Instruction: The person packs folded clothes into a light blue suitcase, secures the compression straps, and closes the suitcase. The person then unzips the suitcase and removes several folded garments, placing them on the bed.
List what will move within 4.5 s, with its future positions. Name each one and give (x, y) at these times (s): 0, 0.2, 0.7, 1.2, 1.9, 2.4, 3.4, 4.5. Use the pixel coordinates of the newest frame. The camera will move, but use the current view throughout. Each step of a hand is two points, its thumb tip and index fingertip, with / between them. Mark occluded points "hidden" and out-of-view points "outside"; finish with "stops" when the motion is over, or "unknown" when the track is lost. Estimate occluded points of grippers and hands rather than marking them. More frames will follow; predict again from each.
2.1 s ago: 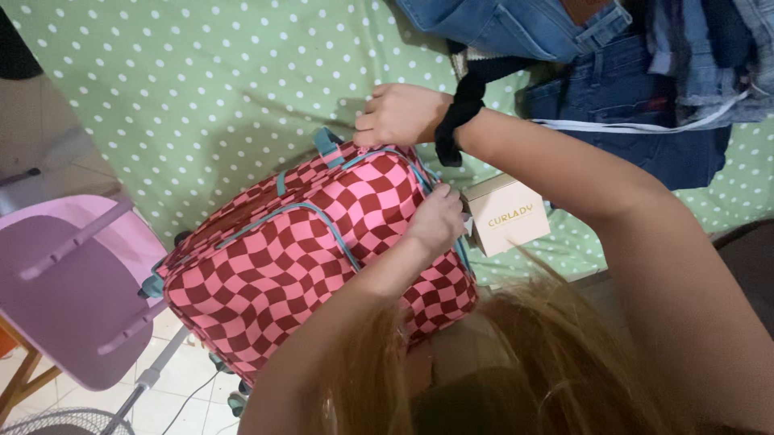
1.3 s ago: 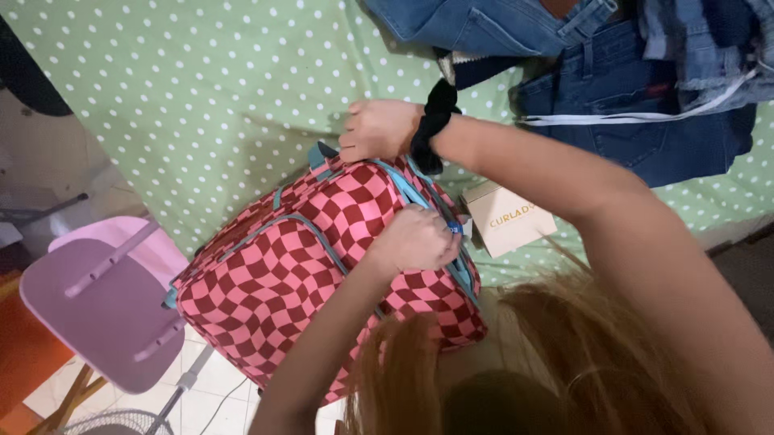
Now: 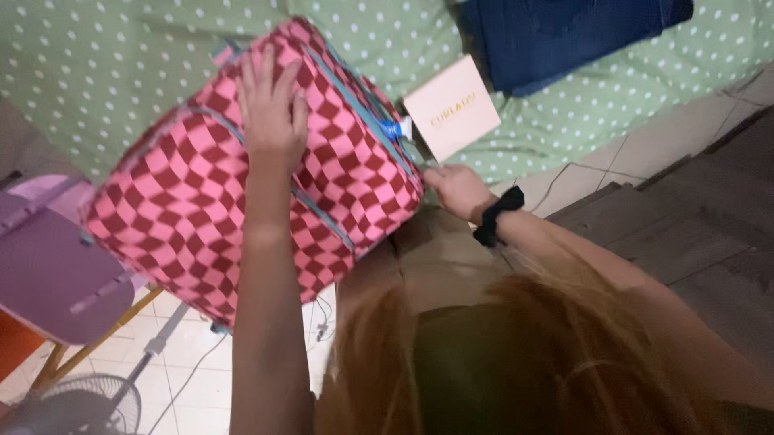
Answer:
pink checkered suitcase with light blue lining: (256, 181) (252, 182) (266, 181) (272, 179) (267, 193) (264, 190) (278, 193) (266, 190)
left hand: (302, 95)/(297, 65) (322, 170)/(316, 143) (354, 232)/(339, 197) (362, 212)/(341, 173) (308, 272)/(309, 267) (331, 248)/(337, 227) (344, 242)/(348, 230) (333, 256)/(333, 253)
right hand: (441, 189)/(429, 182) (434, 194)/(424, 180) (446, 164)/(443, 150) (364, 234)/(361, 224) (366, 232)/(365, 221) (368, 210)/(348, 219) (361, 237)/(350, 229) (362, 139)/(352, 122)

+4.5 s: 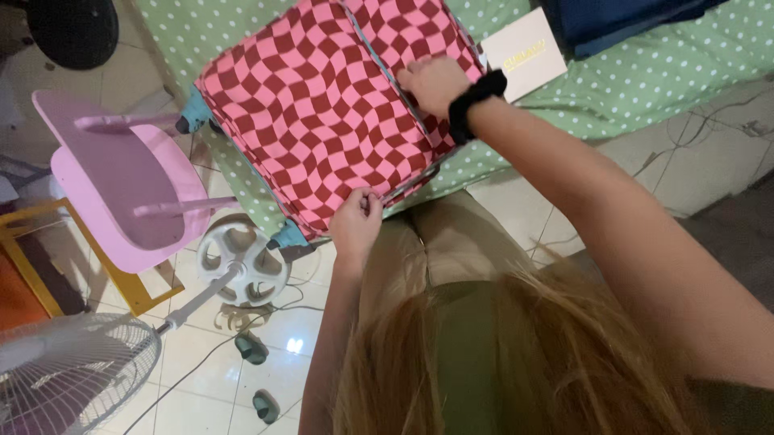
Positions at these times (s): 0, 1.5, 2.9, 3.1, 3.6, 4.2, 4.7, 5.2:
pink checkered suitcase with light blue lining: (333, 115) (348, 128) (349, 131) (352, 128) (352, 126) (333, 116) (339, 94) (345, 86)
left hand: (374, 198)/(373, 198) (324, 213)/(284, 202) (324, 222)/(280, 213) (329, 222)/(296, 216) (390, 213)/(391, 206) (386, 197)/(376, 172) (387, 215)/(345, 179) (397, 233)/(359, 183)
right hand: (419, 103)/(414, 87) (387, 210)/(395, 207) (425, 210)/(425, 206) (393, 207)/(397, 208) (396, 192)/(401, 188) (493, 138)/(482, 133) (499, 85)/(490, 84) (496, 59)/(481, 55)

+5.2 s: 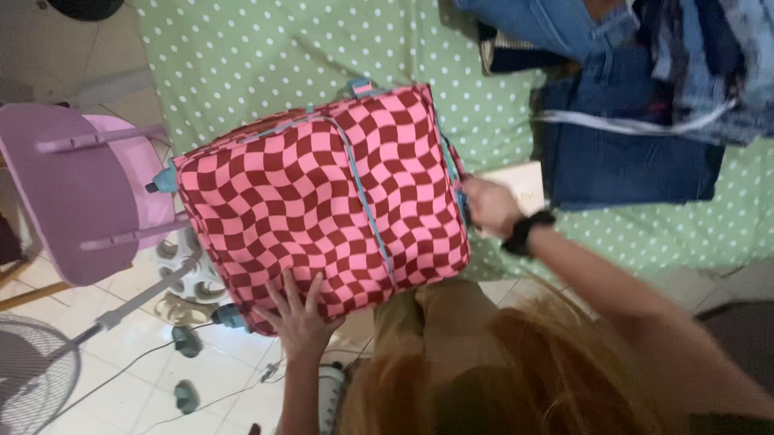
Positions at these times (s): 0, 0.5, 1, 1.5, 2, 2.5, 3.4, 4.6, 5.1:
left hand: (345, 320)/(320, 272) (343, 318)/(315, 273) (347, 325)/(322, 273) (351, 310)/(319, 285) (341, 281)/(327, 285) (333, 284)/(323, 280) (322, 299)/(321, 293) (192, 254)/(196, 257) (181, 143)/(186, 142)
right hand: (473, 191)/(462, 182) (461, 127)/(449, 125) (380, 79)/(376, 78) (354, 77)/(334, 59) (372, 289)/(367, 284) (367, 248)/(368, 261) (382, 232)/(382, 250) (394, 248)/(398, 252) (392, 284)/(389, 285)

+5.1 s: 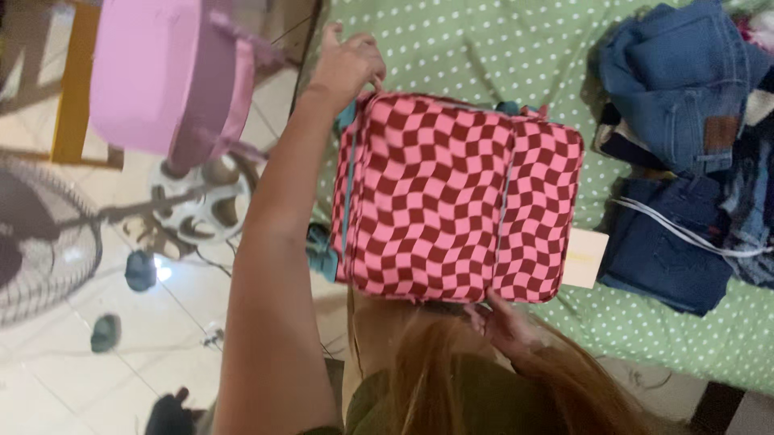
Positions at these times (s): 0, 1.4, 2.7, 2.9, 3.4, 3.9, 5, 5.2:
pink checkered suitcase with light blue lining: (457, 199) (418, 216) (449, 198) stops
left hand: (374, 75)/(377, 77) (346, 66)/(325, 74) (458, 216)/(451, 209) (459, 217)/(453, 208) (460, 215)/(454, 209) (461, 219)/(455, 212) (282, 208)/(270, 198) (395, 246)/(405, 228)
right hand: (492, 291)/(472, 292) (561, 163)/(551, 162) (463, 229)/(464, 207) (462, 229)/(463, 208) (463, 231)/(468, 206) (469, 234)/(471, 213) (543, 219)/(545, 211) (474, 213)/(478, 203)

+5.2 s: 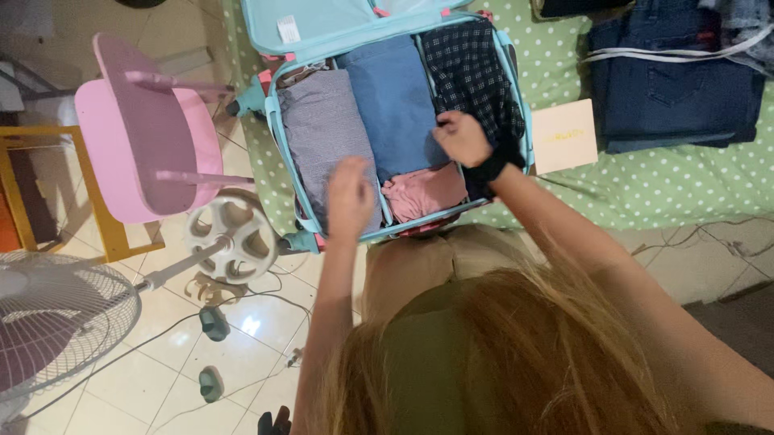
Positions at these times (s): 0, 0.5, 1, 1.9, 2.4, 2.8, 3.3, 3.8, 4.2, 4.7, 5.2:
medium blue denim shorts: (394, 106) (380, 97) (348, 158) (362, 148) (375, 139) (397, 125) (632, 88) (645, 81) (658, 83) (675, 79) (675, 79)
pale gray-blue denim shorts: hidden (405, 78) (405, 78) (405, 78) (405, 78) (405, 78) (405, 78) (405, 78) (405, 78) (405, 78) (392, 94)
left hand: (365, 182)/(365, 162) (350, 155)/(359, 140) (319, 179)/(347, 159) (300, 183)/(333, 159) (304, 178)/(335, 150) (329, 154)/(368, 125) (559, 107)/(539, 92) (605, 136)/(582, 89) (581, 143)/(583, 104) (392, 157)/(382, 147) (389, 105)/(367, 122)
right hand: (439, 128)/(440, 117) (370, 142)/(365, 124) (339, 254)/(335, 233) (385, 121)/(392, 114) (331, 186)/(318, 153) (361, 169)/(380, 116) (709, 72)/(667, 73) (657, 96)/(682, 68) (625, 89)/(659, 46) (557, 102)/(580, 56) (467, 163)/(456, 156)

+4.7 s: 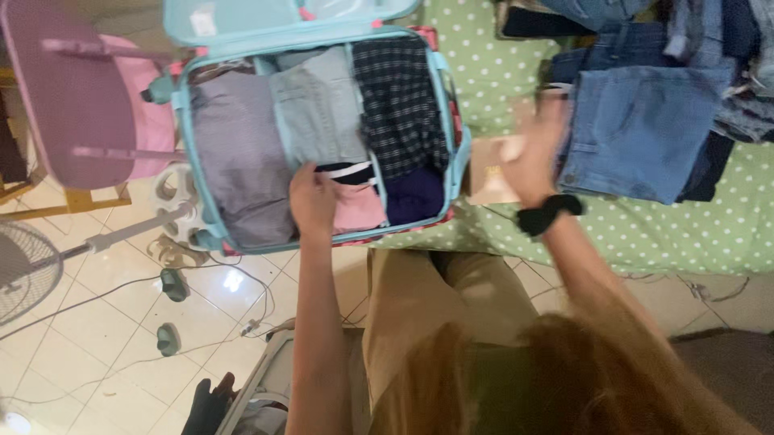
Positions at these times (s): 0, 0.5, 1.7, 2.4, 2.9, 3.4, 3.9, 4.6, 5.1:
pale gray-blue denim shorts: (319, 109) (328, 108) (321, 126) (377, 129) (386, 130) (358, 132) (408, 211) (409, 148) (461, 140)
left hand: (321, 175)/(312, 164) (335, 114)/(315, 128) (398, 183)/(398, 163) (470, 224)/(474, 176) (386, 187)/(378, 131) (310, 91)/(319, 29) (351, 259)/(407, 253) (366, 149)/(341, 148) (421, 134)/(403, 101)
right hand: (497, 144)/(523, 100) (385, 199)/(376, 189) (381, 143)/(379, 132) (486, 175)/(471, 164) (446, 160)/(444, 122) (467, 91)/(465, 30) (470, 254)/(456, 235) (455, 158)/(487, 153) (480, 185)/(492, 165)

